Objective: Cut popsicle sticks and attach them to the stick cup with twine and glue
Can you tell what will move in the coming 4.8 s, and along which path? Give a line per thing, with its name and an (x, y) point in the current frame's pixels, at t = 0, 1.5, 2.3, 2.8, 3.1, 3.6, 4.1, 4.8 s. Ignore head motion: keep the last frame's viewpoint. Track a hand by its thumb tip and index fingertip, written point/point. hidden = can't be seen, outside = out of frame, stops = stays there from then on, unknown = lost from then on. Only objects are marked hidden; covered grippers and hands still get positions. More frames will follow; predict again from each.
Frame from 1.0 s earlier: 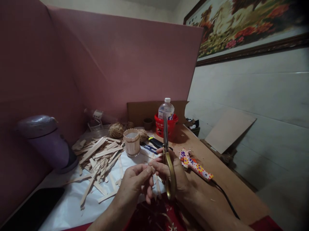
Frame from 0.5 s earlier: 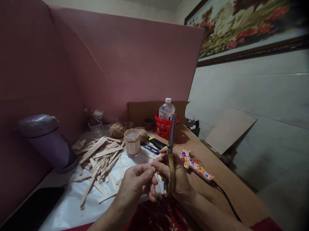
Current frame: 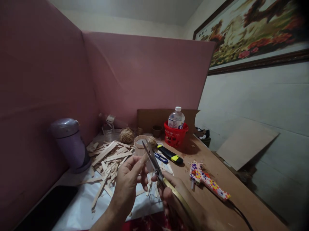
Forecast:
gold-handled scissors: (163, 180) (158, 185) (158, 188) (159, 185) (159, 184) (158, 186) (160, 186) (179, 174)
short popsicle stick piece: (146, 158) (143, 160) (143, 161) (146, 161) (147, 161) (147, 163) (148, 162) (162, 183)
left hand: (146, 157)/(146, 165) (146, 159)/(145, 171) (146, 160)/(145, 172) (148, 160)/(147, 171) (150, 160)/(150, 172) (149, 161)/(149, 173) (150, 162)/(150, 174) (165, 185)/(161, 193)
right hand: (166, 186)/(153, 180) (156, 203)/(148, 192) (146, 208)/(149, 198) (159, 202)/(149, 191) (158, 198)/(149, 193) (150, 201)/(150, 192) (153, 192)/(151, 191) (164, 178)/(167, 167)

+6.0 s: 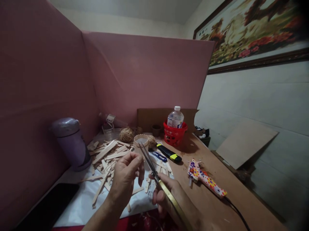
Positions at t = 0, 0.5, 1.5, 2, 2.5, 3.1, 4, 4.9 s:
gold-handled scissors: (160, 182) (157, 183) (156, 183) (156, 184) (157, 184) (155, 186) (155, 185) (170, 172)
short popsicle stick piece: (143, 158) (141, 156) (140, 158) (141, 158) (142, 158) (142, 159) (143, 160) (155, 169)
left hand: (144, 154)/(141, 162) (142, 154)/(139, 159) (142, 154)/(139, 160) (142, 154)/(139, 159) (142, 155)/(141, 161) (142, 156)/(141, 161) (145, 157)/(144, 163) (154, 164)/(152, 171)
right hand: (159, 192)/(150, 186) (156, 198)/(146, 185) (159, 197)/(145, 185) (158, 197)/(146, 186) (155, 196)/(147, 187) (143, 202)/(148, 191) (150, 200)/(150, 191) (159, 171)/(156, 172)

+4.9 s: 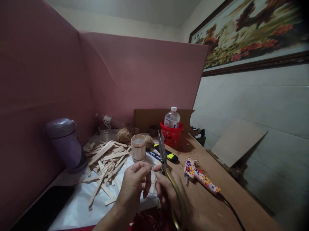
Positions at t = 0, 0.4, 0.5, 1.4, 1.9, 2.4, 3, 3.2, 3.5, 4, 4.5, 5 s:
gold-handled scissors: (167, 171) (170, 170) (170, 170) (175, 167) (182, 162) (182, 161) (174, 164) (174, 164) (176, 163) (166, 169) stops
short popsicle stick piece: (152, 168) (157, 172) (157, 170) (145, 162) hidden hidden hidden hidden hidden hidden hidden hidden
long popsicle stick: hidden hidden hidden hidden hidden hidden (155, 167) (158, 173) (156, 166) (151, 170) stops
left hand: (152, 164)/(149, 170) (157, 166)/(155, 174) (157, 166)/(156, 175) (148, 162)/(145, 168) (143, 168)/(144, 168) (144, 174)/(145, 180) (158, 173)/(156, 171) (158, 174)/(159, 172) (152, 167)/(149, 161) (149, 161)/(148, 166) (151, 164)/(151, 164) (149, 164)/(149, 164)
right hand: (156, 170)/(154, 172) (158, 168)/(158, 176) (158, 169)/(158, 177) (164, 163)/(164, 167) (170, 159)/(172, 162) (171, 158)/(173, 161) (163, 162)/(166, 159) (160, 165)/(169, 158) (163, 164)/(171, 159) (155, 172)/(160, 166) (155, 171)/(162, 166) (152, 174)/(159, 167)

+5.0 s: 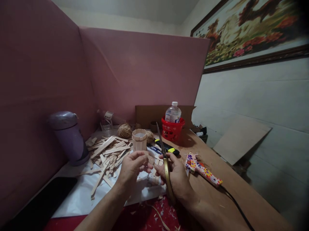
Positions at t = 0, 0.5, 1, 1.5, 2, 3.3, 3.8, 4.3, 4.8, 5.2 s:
gold-handled scissors: (166, 161) (165, 160) (163, 162) (165, 161) (163, 162) (165, 161) (166, 161) (164, 164) (163, 164) (161, 166)
left hand: (150, 155)/(149, 155) (148, 156)/(149, 155) (146, 160)/(148, 160) (144, 156)/(147, 157) (145, 161)/(146, 162) (149, 156)/(147, 154) (151, 157)/(150, 153) (153, 156)/(154, 158) (150, 153)/(154, 161) (152, 155)/(153, 158)
right hand: (153, 164)/(159, 158) (156, 165)/(161, 158) (159, 165)/(160, 159) (156, 165)/(161, 159) (156, 167)/(159, 160) (154, 165)/(160, 159) (153, 166)/(160, 159) (151, 167)/(156, 163) (152, 166)/(155, 163) (150, 170)/(154, 165)

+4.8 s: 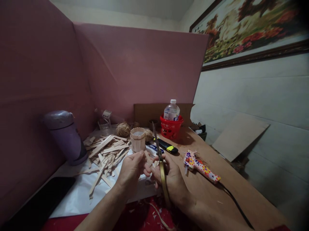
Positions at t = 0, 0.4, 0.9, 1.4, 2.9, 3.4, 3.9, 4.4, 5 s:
gold-handled scissors: (161, 162) (159, 164) (161, 163) (159, 164) (160, 163) (158, 164) (158, 163) (157, 163) (152, 170)
long popsicle stick: (149, 159) (149, 162) (149, 163) (150, 165) (150, 164) (149, 165) (150, 166) (149, 164) (149, 162)
left hand: (148, 151)/(152, 159) (150, 154)/(151, 157) (149, 155)/(150, 156) (150, 154)/(151, 156) (149, 157)/(149, 157) (145, 162)/(147, 159) (147, 161)/(148, 159) (149, 157)/(148, 160) (144, 165)/(142, 171)
right hand: (150, 164)/(153, 162) (148, 168)/(152, 163) (148, 168)/(153, 162) (149, 170)/(153, 162) (151, 169)/(155, 163) (150, 171)/(152, 164) (151, 170)/(153, 163) (151, 173)/(154, 165) (155, 177)/(151, 172)

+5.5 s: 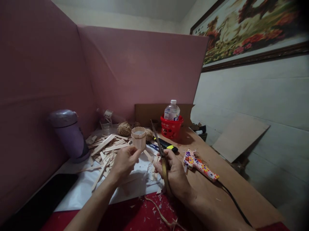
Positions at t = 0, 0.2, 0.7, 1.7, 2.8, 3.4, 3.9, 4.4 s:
gold-handled scissors: (163, 159) (162, 159) (162, 160) (154, 169) stops
long popsicle stick: (149, 157) (150, 156) (147, 158) (151, 154) (157, 160) (159, 157) (157, 154) (157, 153)
left hand: (141, 150)/(140, 158) (147, 154)/(147, 158) (145, 147)/(145, 152) (153, 155)/(155, 159) (161, 163)/(163, 173) (163, 160)/(166, 160) (159, 155)/(160, 158) (159, 156)/(161, 160)
right hand: (153, 164)/(157, 158) (155, 164)/(158, 158) (151, 165)/(156, 159) (160, 163)/(158, 166) (163, 161)/(158, 164) (162, 158)/(159, 158) (167, 150)/(164, 151) (167, 157)/(159, 155)

